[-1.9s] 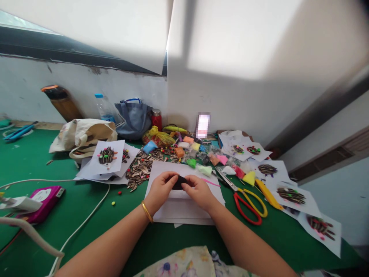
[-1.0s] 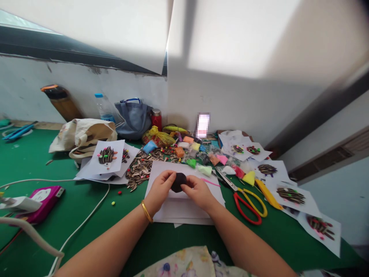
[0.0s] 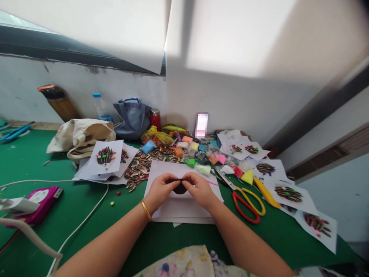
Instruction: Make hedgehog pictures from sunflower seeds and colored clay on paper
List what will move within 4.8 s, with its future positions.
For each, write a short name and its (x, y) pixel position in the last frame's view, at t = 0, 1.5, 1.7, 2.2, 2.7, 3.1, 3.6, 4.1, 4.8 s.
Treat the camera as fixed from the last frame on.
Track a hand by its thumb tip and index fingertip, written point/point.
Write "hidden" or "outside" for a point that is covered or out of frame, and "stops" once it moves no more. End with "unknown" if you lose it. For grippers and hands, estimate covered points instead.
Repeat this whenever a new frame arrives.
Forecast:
black clay disc: (180, 186) (183, 190) (183, 190) (185, 192) (186, 195) (180, 187) (169, 172) (174, 176) (171, 175)
red and yellow handled scissors: (241, 196) (225, 208) (215, 207) (216, 209) (217, 211) (245, 198) (249, 195) (256, 199) (256, 199)
left hand: (182, 182)/(180, 181) (186, 187)/(184, 180) (186, 187)/(183, 173) (189, 190)/(184, 173) (189, 193)/(186, 175) (183, 184)/(180, 174) (171, 171)/(166, 165) (176, 177)/(172, 170) (172, 174)/(170, 169)
right hand: (184, 182)/(182, 180) (223, 222)/(218, 193) (217, 227)/(209, 196) (216, 225)/(208, 201) (216, 223)/(214, 212) (240, 203)/(240, 191) (243, 195)/(237, 188) (191, 199)/(188, 197) (193, 196)/(191, 192)

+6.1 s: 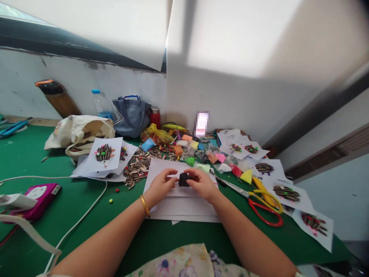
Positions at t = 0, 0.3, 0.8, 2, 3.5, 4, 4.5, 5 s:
left hand: (177, 179)/(177, 173) (178, 182)/(178, 173) (177, 182)/(177, 178) (181, 185)/(183, 185) (182, 185)/(186, 186) (182, 186)/(186, 186) (180, 187)/(183, 177) (176, 183)/(180, 171)
right hand: (187, 181)/(184, 172) (186, 182)/(183, 174) (188, 181)/(182, 177) (186, 182)/(183, 173) (194, 188)/(188, 182) (193, 189)/(186, 179) (193, 190)/(186, 177) (189, 191)/(185, 176)

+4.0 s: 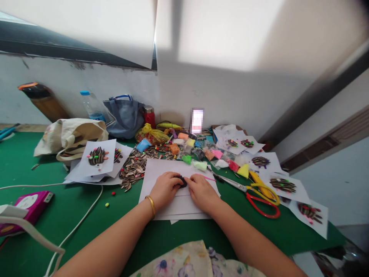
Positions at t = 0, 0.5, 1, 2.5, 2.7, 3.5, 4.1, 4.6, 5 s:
left hand: (179, 185)/(184, 185) (178, 186)/(180, 176) (174, 183)/(177, 170) (174, 182)/(178, 170) (173, 182)/(177, 172) (171, 181)/(176, 172) (174, 183)/(179, 173) (174, 183)/(180, 174) (170, 180)/(175, 171)
right hand: (191, 187)/(184, 178) (191, 188)/(183, 176) (187, 189)/(183, 175) (183, 189)/(180, 177) (183, 189)/(181, 177) (179, 195)/(176, 178) (184, 185)/(181, 176) (184, 186)/(181, 177) (182, 189)/(178, 177)

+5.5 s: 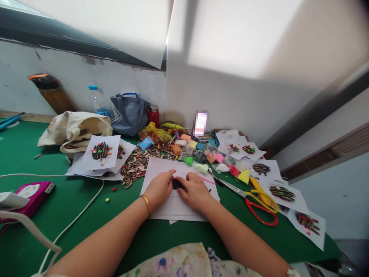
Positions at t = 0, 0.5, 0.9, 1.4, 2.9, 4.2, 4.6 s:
left hand: (170, 180)/(176, 171) (168, 181)/(174, 172) (166, 180)/(172, 169) (166, 180)/(173, 169) (167, 187)/(176, 173) (167, 186)/(176, 172) (173, 190)/(177, 174)
right hand: (180, 189)/(177, 177) (179, 189)/(175, 178) (178, 189)/(173, 180) (179, 191)/(173, 184) (179, 193)/(174, 185) (182, 192)/(176, 187) (185, 191)/(178, 186)

